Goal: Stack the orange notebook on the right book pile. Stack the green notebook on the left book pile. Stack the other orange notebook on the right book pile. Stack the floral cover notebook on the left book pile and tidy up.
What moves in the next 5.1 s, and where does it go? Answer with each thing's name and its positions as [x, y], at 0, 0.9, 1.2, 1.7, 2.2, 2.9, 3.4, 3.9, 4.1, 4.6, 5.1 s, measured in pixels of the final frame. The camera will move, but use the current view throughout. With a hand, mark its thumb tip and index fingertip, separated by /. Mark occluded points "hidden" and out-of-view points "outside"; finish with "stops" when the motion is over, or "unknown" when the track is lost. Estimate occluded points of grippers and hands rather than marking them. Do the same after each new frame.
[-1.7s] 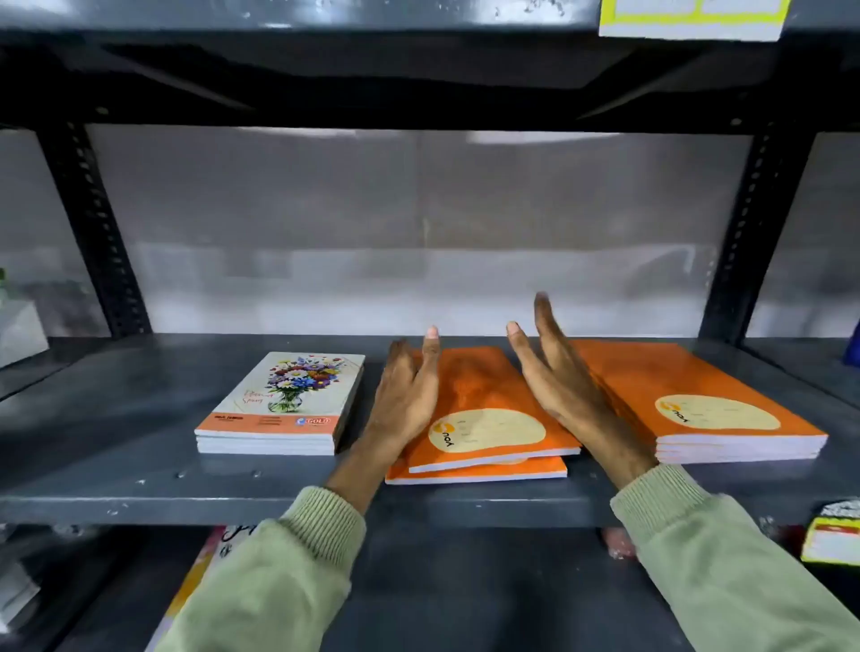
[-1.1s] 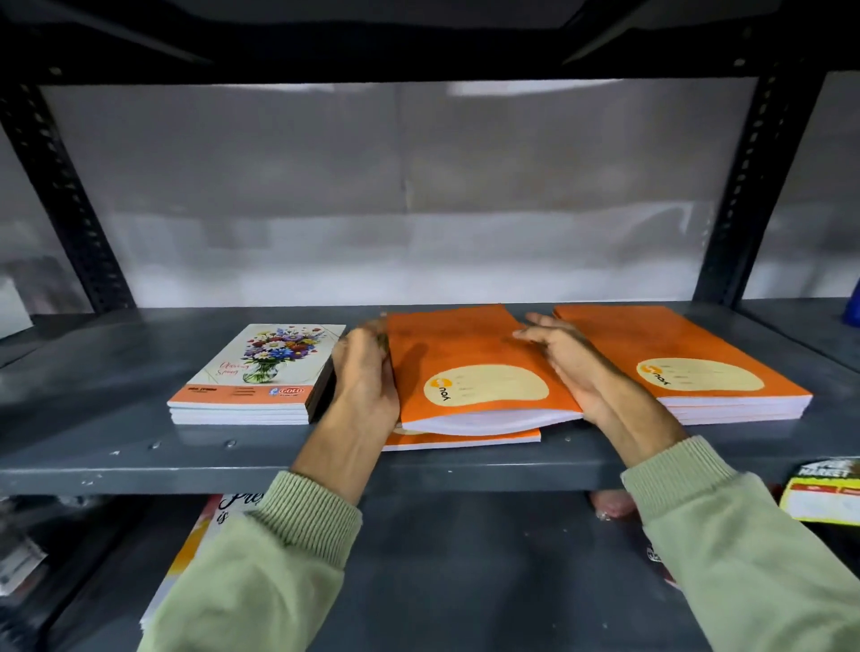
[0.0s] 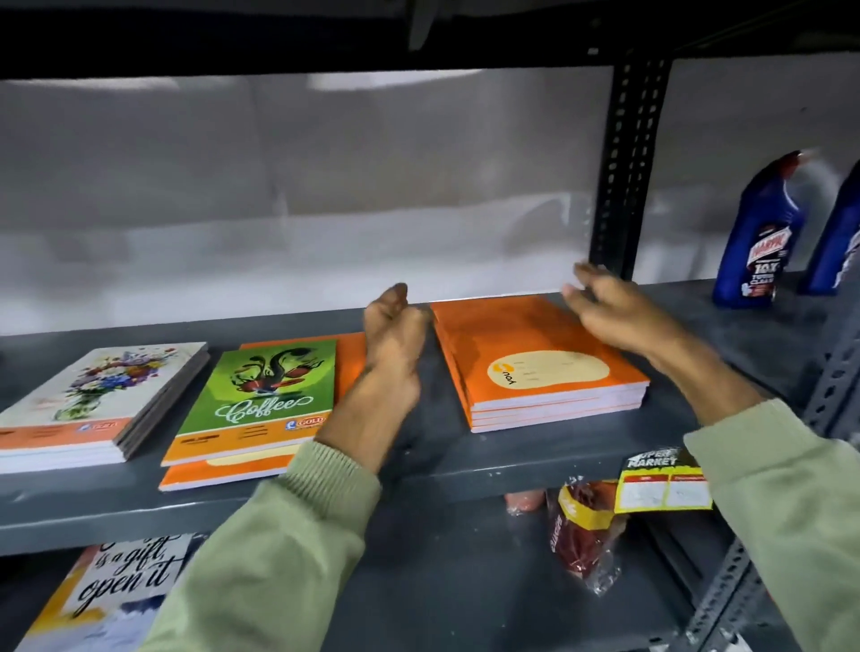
green coffee notebook: [262, 393] [275, 387] [223, 358] [117, 384] [94, 390] stops
orange notebook: [336, 372] [336, 372] [336, 372] [336, 372] [336, 372] [340, 387] [521, 327] [538, 331] stops
floral cover notebook: hidden hidden hidden hidden hidden hidden [261, 391] [261, 391] [261, 391] [193, 398] outside
left hand: [424, 314]/[412, 288] [208, 361]/[196, 354] [152, 360]/[147, 327] [33, 391]/[58, 358] [188, 333]/[189, 348] [235, 397]/[225, 334] [435, 346]/[426, 285] [377, 310]/[376, 279] [266, 318]/[268, 297] [217, 351]/[228, 353] [75, 293]/[107, 289]
right hand: [560, 285]/[573, 263] [308, 337]/[319, 343] [275, 316]/[255, 330] [106, 345]/[115, 354] [292, 303]/[314, 311] [375, 366]/[365, 332] [561, 306]/[540, 276] [530, 257]/[533, 238] [399, 265]/[398, 254] [309, 329]/[334, 338] [249, 290]/[229, 305]

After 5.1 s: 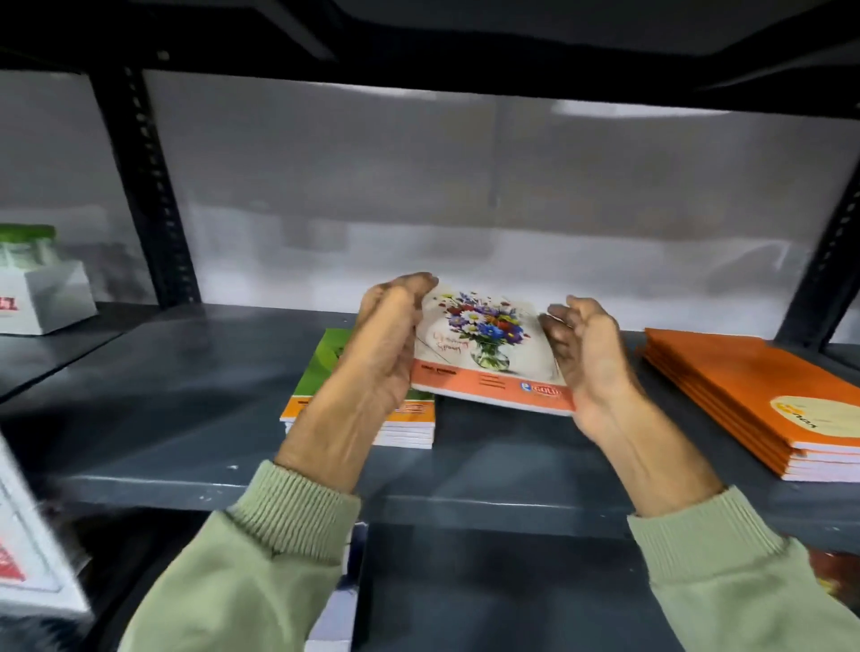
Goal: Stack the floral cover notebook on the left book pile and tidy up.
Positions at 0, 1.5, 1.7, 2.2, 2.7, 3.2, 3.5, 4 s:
floral cover notebook: [486, 347] [366, 369] stops
pile of floral cover notebooks: [376, 414] [380, 387] stops
left hand: [435, 287]/[430, 285] [325, 428]/[322, 366] [324, 426]/[314, 366] [333, 434]/[311, 365] [334, 433]/[312, 371] [321, 431]/[316, 379] [324, 431]/[318, 380] [315, 423]/[319, 379]
right hand: [565, 304]/[547, 316] [420, 336]/[413, 352] [422, 337]/[411, 353] [426, 334]/[412, 346] [424, 326]/[409, 334] [374, 444]/[401, 372] [375, 437]/[398, 371] [373, 428]/[401, 373]

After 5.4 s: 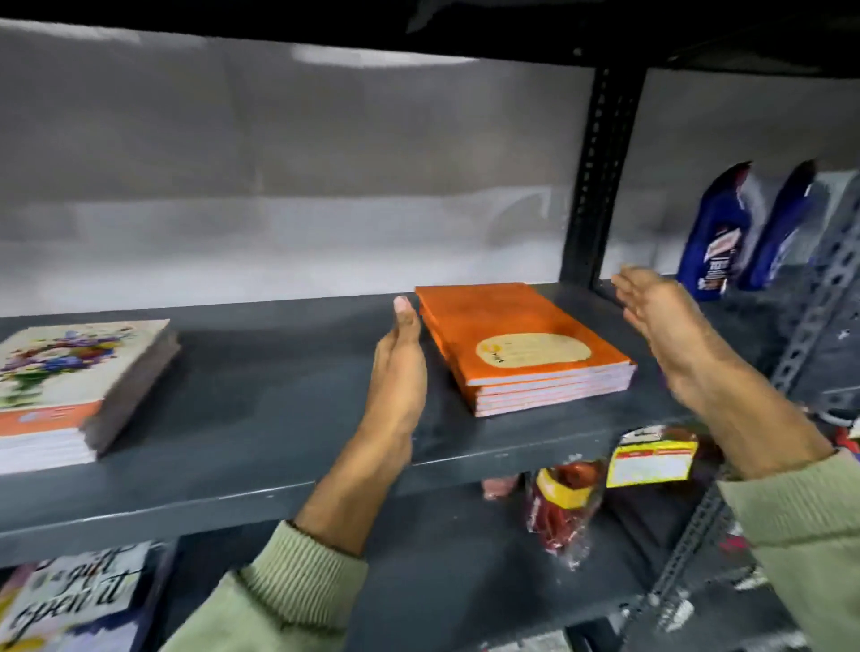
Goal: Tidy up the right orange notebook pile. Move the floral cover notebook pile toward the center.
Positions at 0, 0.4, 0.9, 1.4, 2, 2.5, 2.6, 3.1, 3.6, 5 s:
orange notebook: [508, 327] [508, 327] [510, 327] [510, 327] [502, 324] [498, 327] [500, 331] [518, 327] [411, 338] [346, 339]
floral cover notebook: [54, 370] [54, 370] [54, 370] [54, 370] [54, 370] [54, 370] [54, 370] [54, 370] [54, 370] [212, 363]
pile of orange notebooks: [515, 348] [508, 349] [512, 346] [512, 346] [503, 346] [500, 351] [503, 353] [526, 345] [417, 356] [350, 359]
pile of floral cover notebooks: [64, 394] [64, 394] [64, 394] [64, 394] [64, 394] [64, 394] [64, 394] [64, 394] [64, 394] [222, 384]
left hand: [402, 293]/[429, 342] [453, 303]/[502, 327] [541, 389]/[481, 341] [511, 388]/[472, 341] [482, 252]/[476, 282] [489, 285]/[468, 291] [491, 285]/[475, 293] [461, 309]/[487, 320] [334, 328]/[360, 337] [93, 354]/[126, 360]
right hand: [624, 269]/[609, 265] [590, 315]/[566, 340] [599, 377]/[572, 318] [590, 385]/[567, 330] [563, 387]/[532, 357] [552, 381]/[529, 359] [555, 382]/[531, 358] [574, 299]/[554, 319] [476, 320]/[458, 322] [225, 344]/[212, 349]

